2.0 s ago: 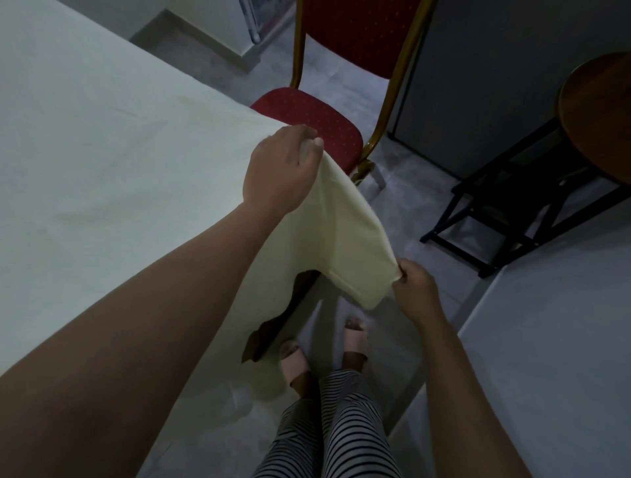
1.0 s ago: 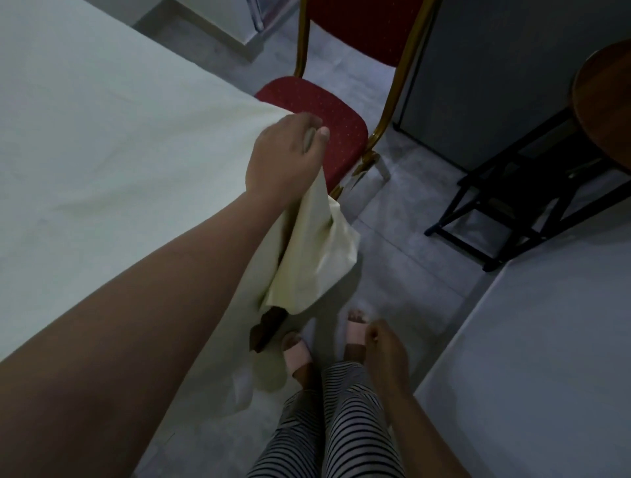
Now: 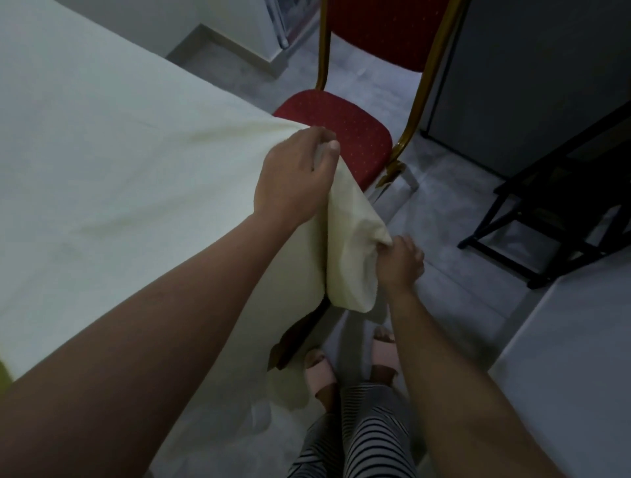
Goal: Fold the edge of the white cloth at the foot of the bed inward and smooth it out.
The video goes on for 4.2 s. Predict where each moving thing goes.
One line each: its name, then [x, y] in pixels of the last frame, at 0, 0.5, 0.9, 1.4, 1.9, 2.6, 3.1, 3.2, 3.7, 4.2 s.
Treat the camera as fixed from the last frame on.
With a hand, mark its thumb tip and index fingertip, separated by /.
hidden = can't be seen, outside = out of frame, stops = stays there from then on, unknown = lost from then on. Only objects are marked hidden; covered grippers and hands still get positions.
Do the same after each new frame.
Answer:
left hand: [331, 140]/[333, 135] [326, 139]/[334, 131] [320, 128]/[334, 114] [317, 127]/[327, 123] [319, 131]/[326, 126] [317, 130]/[328, 127] [319, 130]/[329, 138] [321, 130]/[331, 140] [324, 132]/[329, 155] [325, 127]/[325, 158]
right hand: [389, 245]/[389, 248] [431, 287]/[439, 268] [328, 201]/[351, 182] [352, 208]/[359, 201] [366, 220]/[370, 208] [363, 204]/[372, 172] [389, 238]/[389, 245] [409, 246]/[396, 247] [394, 259]/[400, 261] [390, 291]/[382, 279]

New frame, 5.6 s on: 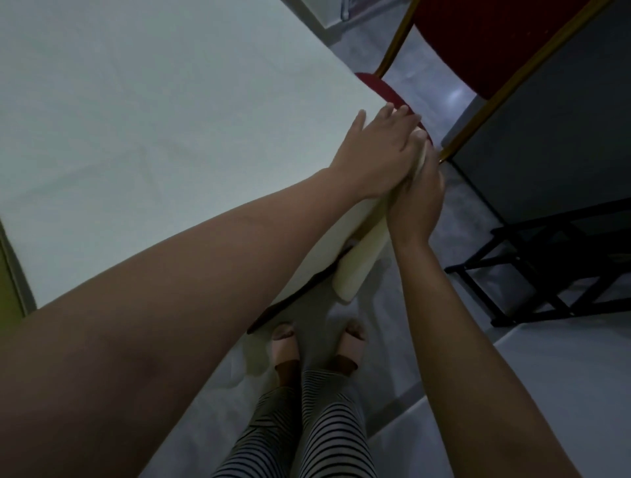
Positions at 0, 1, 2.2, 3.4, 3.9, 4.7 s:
white cloth: [187, 133] [147, 115] [84, 164] [145, 159] [130, 176] [127, 175]
left hand: [415, 132]/[415, 118] [363, 147]/[367, 114] [108, 280]/[125, 241] [143, 266]/[145, 226] stops
right hand: [404, 165]/[426, 139] [371, 350]/[379, 343] [121, 395]/[119, 377] [226, 371]/[213, 373] [120, 391]/[135, 368] [143, 368]/[149, 366]

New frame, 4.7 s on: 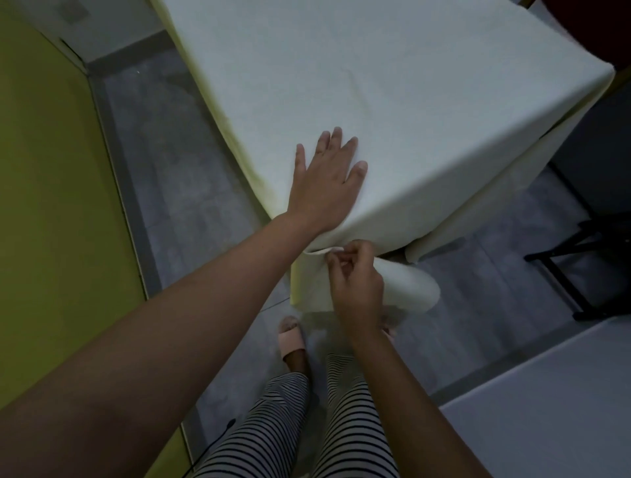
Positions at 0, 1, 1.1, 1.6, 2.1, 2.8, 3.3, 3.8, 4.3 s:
white cloth: [370, 79] [364, 70] [364, 75] [366, 79] [362, 75] [357, 75] [365, 76] [365, 82] [366, 94]
left hand: [357, 161]/[350, 136] [352, 165]/[349, 138] [350, 166]/[348, 139] [348, 167]/[349, 140] [350, 167]/[349, 140] [375, 179]/[368, 148] stops
right hand: [333, 255]/[340, 253] [288, 291]/[313, 274] [301, 282]/[308, 279] [339, 255]/[344, 275] [324, 292]/[323, 299] [317, 311]/[320, 314] [332, 317]/[341, 315] [376, 290]/[374, 278] [341, 335]/[333, 320]

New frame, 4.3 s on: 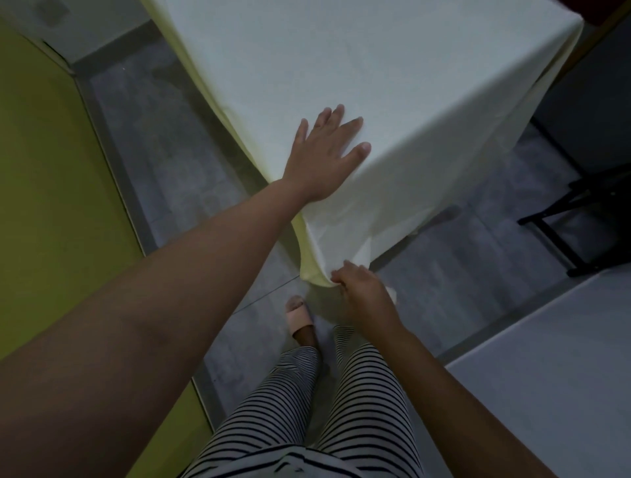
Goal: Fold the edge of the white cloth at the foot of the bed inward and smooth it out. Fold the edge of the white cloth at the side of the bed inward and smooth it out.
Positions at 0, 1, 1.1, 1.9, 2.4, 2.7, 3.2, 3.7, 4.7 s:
white cloth: [350, 59] [358, 68] [358, 70] [346, 54] [360, 71] [356, 61] [343, 32] [317, 2] [317, 2]
left hand: [363, 143]/[356, 119] [362, 142]/[357, 117] [362, 141]/[357, 117] [363, 143]/[356, 118] [364, 143]/[357, 118] [364, 143]/[357, 118] [319, 139]/[317, 117] [225, 202]/[214, 177] [45, 126]/[50, 123]
right hand: [344, 292]/[336, 280] [308, 236]/[338, 224] [318, 242]/[326, 236] [347, 296]/[353, 287] [357, 282]/[357, 285] [351, 254]/[341, 249] [399, 261]/[401, 261] [318, 306]/[318, 301] [117, 119]/[143, 109]

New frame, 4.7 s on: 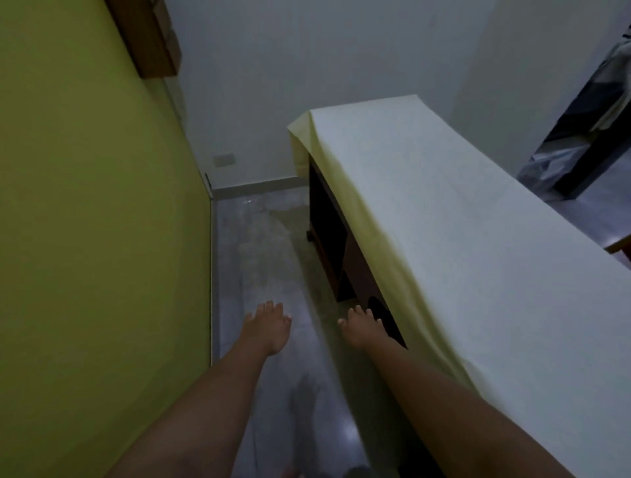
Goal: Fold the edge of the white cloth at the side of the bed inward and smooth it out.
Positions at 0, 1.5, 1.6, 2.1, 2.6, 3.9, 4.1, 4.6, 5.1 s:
white cloth: [473, 237] [446, 224] [448, 222] [443, 226] [441, 231] [428, 208] [434, 210] [425, 213] [433, 215]
left hand: [287, 312]/[279, 300] [297, 132]/[299, 127] [301, 124]/[306, 119] [306, 118]/[314, 104] [308, 121]/[321, 109] [305, 120]/[318, 112] [303, 119]/[319, 114] [294, 122]/[310, 118] [314, 111]/[328, 106]
right hand: [340, 319]/[351, 308] [325, 163]/[340, 153] [325, 159]/[339, 148] [317, 143]/[333, 134] [313, 153]/[327, 141] [310, 131]/[326, 123] [316, 135]/[331, 126] [302, 146]/[311, 139] [319, 138]/[308, 145]

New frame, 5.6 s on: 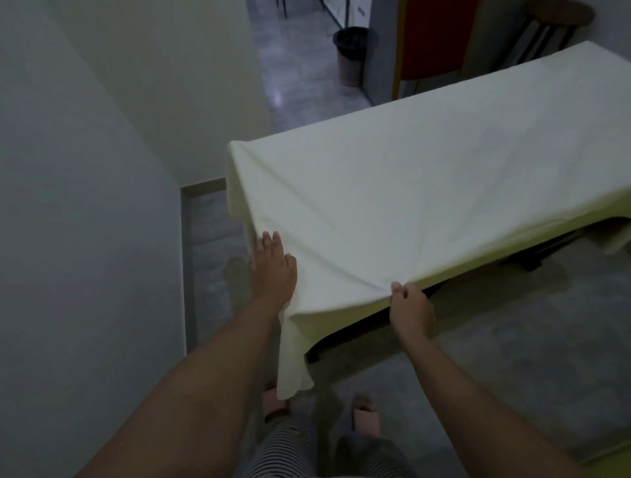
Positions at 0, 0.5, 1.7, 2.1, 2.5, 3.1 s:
white cloth: [444, 172] [415, 170] [367, 152] [352, 149] [349, 149] [334, 151]
left hand: [283, 253]/[270, 231] [269, 218]/[265, 195] [221, 169]/[224, 148] [218, 170]/[225, 151] [224, 158]/[233, 154] [241, 168]/[239, 164]
right hand: [398, 282]/[396, 303] [347, 275]/[343, 298] [278, 221]/[296, 213] [239, 198]/[260, 186] [238, 202]/[260, 185] [234, 183]/[249, 165]

